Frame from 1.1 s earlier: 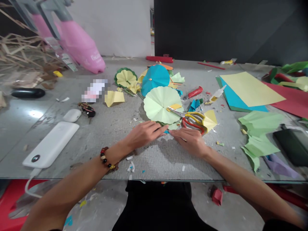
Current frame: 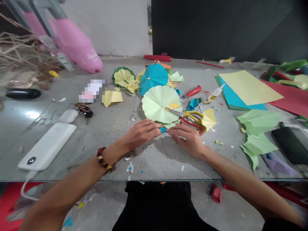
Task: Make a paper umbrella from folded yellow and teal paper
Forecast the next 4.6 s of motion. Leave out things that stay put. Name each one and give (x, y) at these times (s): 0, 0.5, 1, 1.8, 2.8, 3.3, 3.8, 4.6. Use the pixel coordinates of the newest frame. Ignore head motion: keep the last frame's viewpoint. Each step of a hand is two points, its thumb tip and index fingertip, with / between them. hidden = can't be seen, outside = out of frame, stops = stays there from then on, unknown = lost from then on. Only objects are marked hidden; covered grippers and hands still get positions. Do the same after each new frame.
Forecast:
folded teal paper cone: (163, 130) (163, 132) (163, 132) (166, 124) (173, 127) (167, 131) (163, 130) (167, 116)
red and yellow scissors: (187, 117) (187, 117) (187, 117) (184, 118) (190, 129) (181, 136) (183, 135) (190, 120)
left hand: (160, 133)/(159, 134) (161, 134)/(161, 134) (161, 134)/(166, 127) (159, 129)/(163, 114) (157, 131)/(164, 124) (157, 133)/(164, 130) (156, 132)/(161, 126) (151, 122)/(155, 118)
right hand: (173, 135)/(166, 133) (172, 135)/(167, 136) (172, 136)/(166, 135) (189, 123)/(185, 118) (178, 130)/(185, 113) (174, 137)/(172, 124) (175, 135)/(174, 122) (178, 121)/(185, 106)

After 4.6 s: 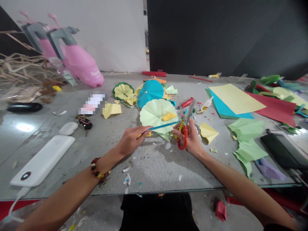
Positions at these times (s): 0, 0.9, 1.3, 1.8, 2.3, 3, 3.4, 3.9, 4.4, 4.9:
folded teal paper cone: (164, 126) (159, 124) (154, 112) (183, 100) (182, 113) (185, 115) (181, 113) (182, 114) (180, 114) (179, 115)
red and yellow scissors: (184, 130) (180, 129) (183, 129) (184, 133) stops
left hand: (148, 132)/(152, 128) (144, 127)/(147, 123) (148, 119)/(148, 119) (172, 108)/(169, 108) (171, 121)/(172, 122) (175, 117)/(165, 128) (171, 115)/(172, 115) (165, 121)/(163, 120) (172, 116)/(171, 114) (176, 121)/(173, 127)
right hand: (174, 131)/(180, 117) (169, 135)/(176, 132) (174, 132)/(178, 129) (175, 142)/(173, 125) (177, 151)/(171, 128) (176, 150)/(169, 130) (177, 144)/(171, 128) (175, 147)/(170, 129) (177, 145)/(170, 128) (181, 149)/(168, 130)

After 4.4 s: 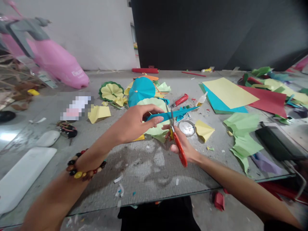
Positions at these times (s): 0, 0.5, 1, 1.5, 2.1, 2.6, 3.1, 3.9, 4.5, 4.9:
left hand: (164, 118)/(163, 114) (169, 122)/(166, 128) (168, 121)/(161, 129) (166, 120)/(160, 128) (166, 120)/(160, 128) (166, 119)/(160, 127) (167, 119)/(160, 128) (166, 120)/(159, 130) (166, 119)/(162, 129) (167, 119)/(162, 130)
right hand: (171, 148)/(164, 129) (175, 154)/(162, 132) (173, 152)/(163, 130) (175, 150)/(163, 130) (173, 151)/(162, 131) (171, 144)/(163, 134) (167, 146)/(164, 135) (171, 149)/(168, 139) (171, 147)/(171, 141) (172, 148)/(170, 142)

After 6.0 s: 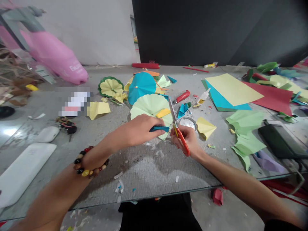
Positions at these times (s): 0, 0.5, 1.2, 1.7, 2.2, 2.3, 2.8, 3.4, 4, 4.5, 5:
folded teal paper cone: (172, 80) (172, 80) (168, 79) (165, 68) (157, 134) (155, 130) (160, 136) (157, 135) (161, 133) (163, 135) (163, 130)
teal paper offcut: (160, 129) (136, 111) (124, 111) stops
red and yellow scissors: (178, 130) (166, 128) (169, 143) stops
left hand: (165, 131)/(166, 130) (131, 106)/(136, 98) (127, 106)/(127, 102) (135, 101)/(137, 96) (163, 134)/(167, 127) (160, 133)/(162, 126) (158, 140)/(161, 137) (161, 140)/(163, 130) (160, 139)/(162, 130) (160, 141)/(166, 130) (160, 140)/(163, 129)
right hand: (171, 138)/(172, 138) (170, 137)/(170, 133) (173, 83)/(172, 79) (173, 76)/(173, 75) (165, 134)/(168, 128) (163, 133)/(165, 124) (166, 139)/(163, 134) (165, 137)/(166, 138) (167, 138)/(166, 137) (167, 141)/(168, 141) (165, 141)/(163, 140)

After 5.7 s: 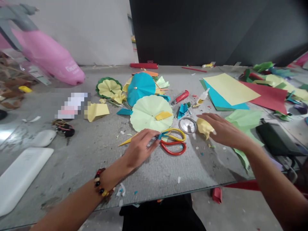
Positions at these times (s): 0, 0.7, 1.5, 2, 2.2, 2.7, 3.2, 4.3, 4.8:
folded teal paper cone: (161, 135) (152, 125) (150, 134) (147, 134) (153, 139) (156, 148) (155, 143) (150, 140) (151, 143)
creased yellow paper fan: (205, 128) (189, 115) (166, 130) (167, 132) (168, 132) (165, 139) (165, 131) (168, 133) (168, 134)
left hand: (158, 140)/(161, 136) (156, 131)/(153, 130) (160, 136)/(155, 123) (156, 133)/(152, 131) (158, 139)/(158, 139) (164, 148)/(163, 145) (159, 139)/(161, 134) (161, 137)/(159, 138) (160, 140)/(160, 137)
right hand: (209, 132)/(196, 116) (187, 125)/(186, 122) (161, 139)/(163, 141) (164, 138)/(164, 138) (166, 137)/(161, 137) (164, 142)/(164, 139) (164, 140)/(163, 140) (165, 136)/(168, 139) (164, 137)/(169, 142)

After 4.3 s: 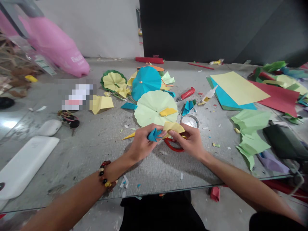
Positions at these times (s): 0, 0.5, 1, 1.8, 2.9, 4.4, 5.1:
folded teal paper cone: (154, 135) (155, 138) (155, 136) (151, 131) (153, 136) (159, 140) (159, 143)
left hand: (165, 133)/(164, 133) (165, 135)/(164, 132) (163, 134)/(165, 134) (159, 128)/(160, 122) (162, 134)/(161, 135) (163, 139)/(168, 131) (164, 142)/(168, 136)
right hand: (170, 132)/(172, 136) (169, 132)/(173, 138) (171, 132)/(172, 134) (174, 127)/(175, 131) (181, 129)/(171, 127) (173, 134)/(176, 124) (170, 138)/(171, 131)

